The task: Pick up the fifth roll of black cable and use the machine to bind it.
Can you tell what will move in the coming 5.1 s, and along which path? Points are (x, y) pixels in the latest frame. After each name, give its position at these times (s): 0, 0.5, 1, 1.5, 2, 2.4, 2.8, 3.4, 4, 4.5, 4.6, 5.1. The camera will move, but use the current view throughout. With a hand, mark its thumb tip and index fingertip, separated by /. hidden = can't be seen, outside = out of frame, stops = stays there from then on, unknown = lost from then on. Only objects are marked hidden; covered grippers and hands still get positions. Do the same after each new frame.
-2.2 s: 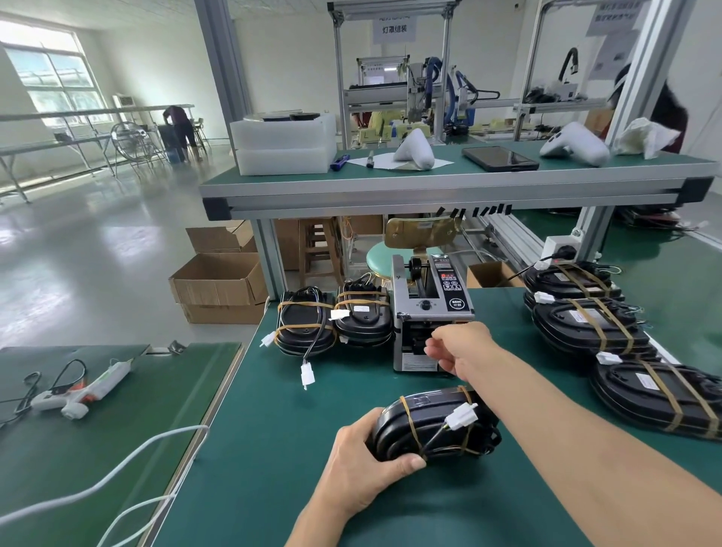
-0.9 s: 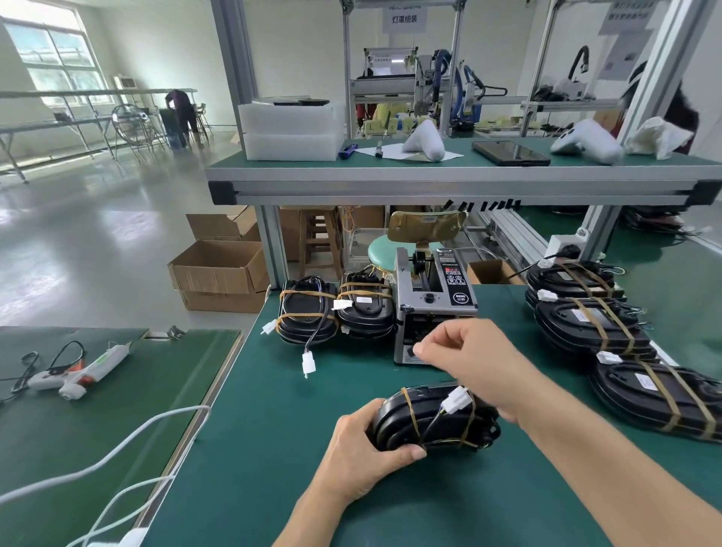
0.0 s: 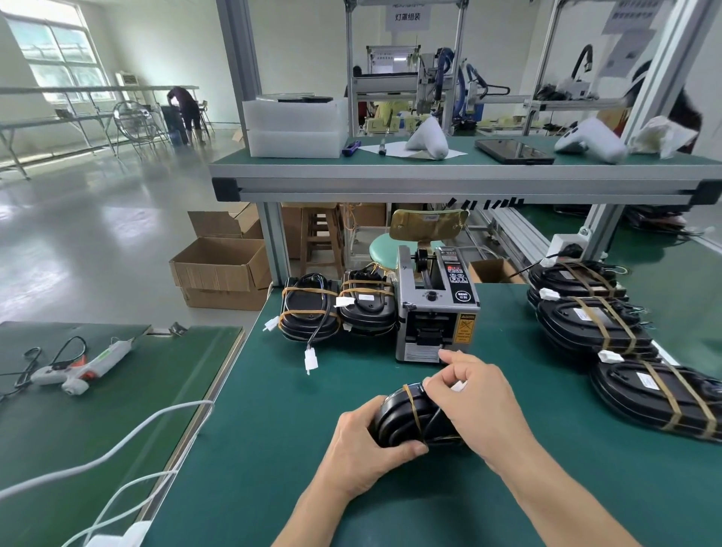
right hand: (424, 381)/(429, 402) (427, 384)/(433, 400) (428, 384)/(437, 398) (422, 373)/(438, 361) (430, 368)/(440, 345) (457, 330)/(450, 341) (438, 327)/(438, 331) (440, 336)/(436, 337) (491, 380)/(510, 403) (481, 370)/(505, 388) (480, 371)/(499, 383) (492, 369)/(490, 367)

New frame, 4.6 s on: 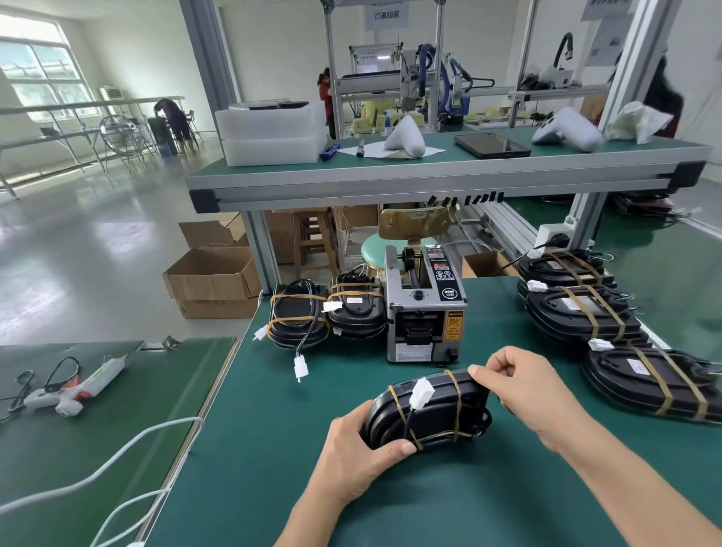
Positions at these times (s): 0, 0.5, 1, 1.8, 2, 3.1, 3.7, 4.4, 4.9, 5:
black oval cable unit with rubber bands and white plug: (426, 411) (427, 410) (434, 406) (413, 399) (419, 393) (376, 392) stops
left hand: (416, 437)/(399, 407) (417, 436)/(400, 406) (413, 432)/(399, 394) (414, 426)/(407, 403) (406, 428)/(406, 405) (376, 429)/(365, 391) stops
right hand: (469, 368)/(489, 380) (481, 365)/(480, 364) (476, 350)/(460, 378) (395, 344)/(396, 342) (428, 338)/(424, 341) (436, 338)/(425, 335) (424, 327)/(420, 328) (425, 325)/(420, 329) (424, 344)/(418, 349) (425, 340)/(423, 343)

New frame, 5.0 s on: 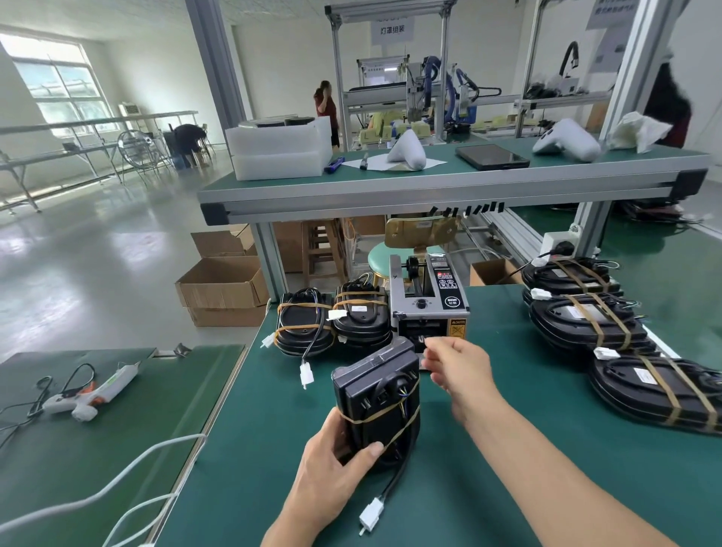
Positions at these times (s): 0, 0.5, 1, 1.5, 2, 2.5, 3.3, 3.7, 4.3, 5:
black oval cable unit with rubber bands and white plug: (379, 403) (382, 410) (381, 408) (380, 408) (380, 408) (381, 410) (355, 382) (349, 290) (360, 292) (360, 292)
left hand: (380, 439)/(366, 396) (383, 438)/(369, 397) (383, 439)/(368, 400) (382, 439)/(368, 400) (383, 439)/(369, 399) (384, 440)/(370, 398) (348, 407)/(347, 392) (323, 282)/(333, 310) (336, 276)/(332, 298) (351, 286)/(345, 312)
right hand: (427, 348)/(425, 351) (387, 353)/(386, 354) (385, 357)/(381, 358) (387, 363)/(390, 380) (383, 357)/(393, 374) (379, 356)/(389, 334) (451, 422)/(447, 424) (449, 427)/(446, 436) stops

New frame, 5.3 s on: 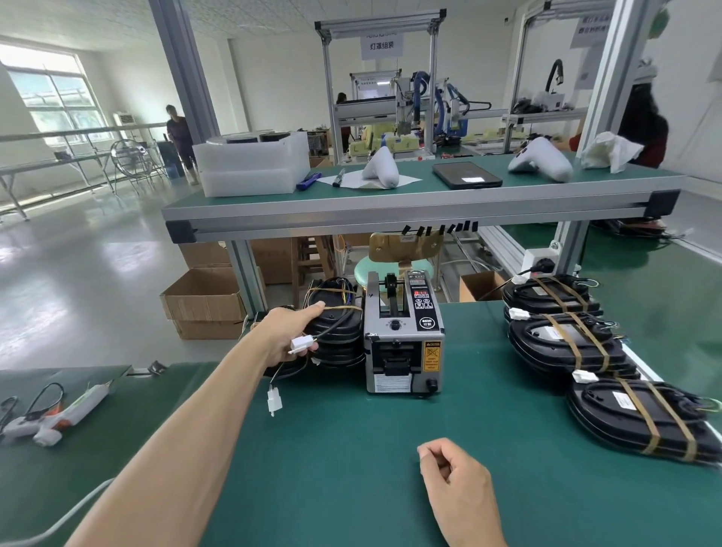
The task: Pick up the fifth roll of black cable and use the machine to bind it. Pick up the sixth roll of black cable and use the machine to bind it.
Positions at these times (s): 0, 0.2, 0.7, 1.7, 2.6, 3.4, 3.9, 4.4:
black oval cable unit with rubber bands and white label: (565, 338) (565, 338) (565, 338) (568, 339) (408, 434) (376, 467) stops
left hand: (325, 303)/(318, 330) (314, 293)/(309, 329) (310, 449)/(316, 427) (310, 484)/(329, 482) (301, 447)/(315, 431) (340, 480)/(344, 455) (346, 495)/(347, 466) (346, 492)/(348, 463)
right hand: (423, 456)/(420, 467) (422, 456)/(419, 467) (427, 451)/(422, 458) (539, 334)/(531, 354) (446, 437)/(438, 414) (402, 380)/(400, 380) (409, 366)/(399, 368) (398, 358)/(412, 360)

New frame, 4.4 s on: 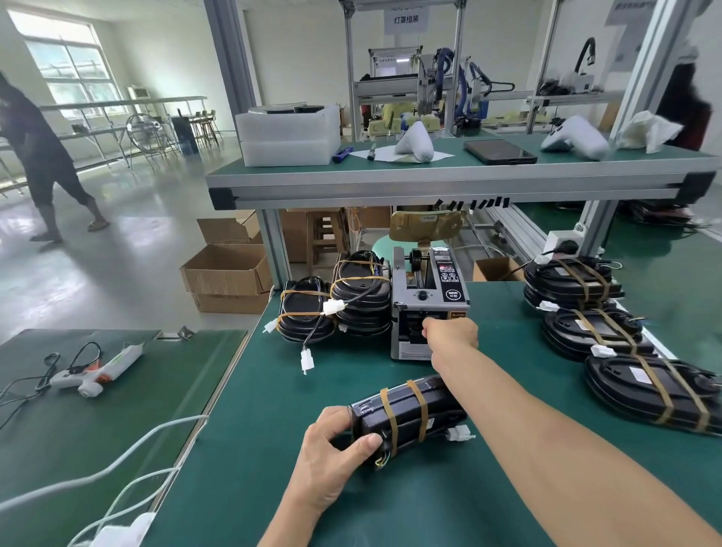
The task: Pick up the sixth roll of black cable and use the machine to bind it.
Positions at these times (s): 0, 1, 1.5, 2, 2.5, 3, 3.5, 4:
left hand: (381, 436)/(381, 414) (385, 438)/(372, 422) (386, 442)/(371, 427) (387, 442)/(366, 428) (386, 437)/(370, 424) (387, 438)/(365, 435) (383, 435)/(368, 424) (382, 441)/(372, 429)
right hand: (422, 328)/(435, 331) (389, 394)/(390, 401) (373, 410)/(378, 424) (378, 402)/(383, 423) (376, 405)/(382, 427) (362, 403)/(377, 422) (387, 389)/(398, 392) (435, 335)/(431, 334)

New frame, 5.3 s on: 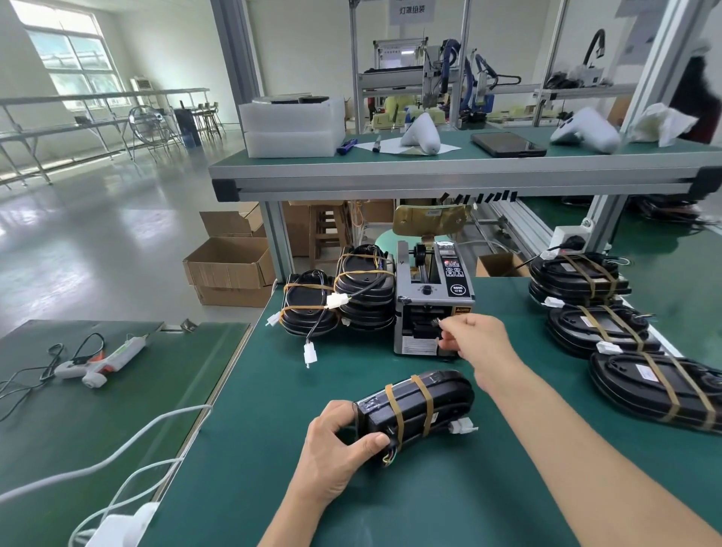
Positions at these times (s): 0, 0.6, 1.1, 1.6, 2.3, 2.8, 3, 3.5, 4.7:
black oval cable unit with rubber bands and white label: (414, 408) (414, 410) (414, 409) (414, 410) (413, 409) (413, 409) (412, 408) (390, 404) (383, 409)
left hand: (388, 433)/(377, 420) (388, 432)/(381, 416) (386, 433)/(380, 419) (386, 434)/(380, 420) (388, 433)/(379, 418) (388, 435)/(379, 420) (387, 433)/(380, 420) (390, 441)/(369, 386) (395, 438)/(378, 402)
right hand: (441, 325)/(442, 331) (441, 370)/(445, 385) (437, 374)/(440, 388) (440, 373)/(437, 377) (442, 374)/(444, 386) (458, 361)/(459, 355) (444, 362)/(436, 372) (372, 364)/(398, 354) (429, 323)/(436, 326)

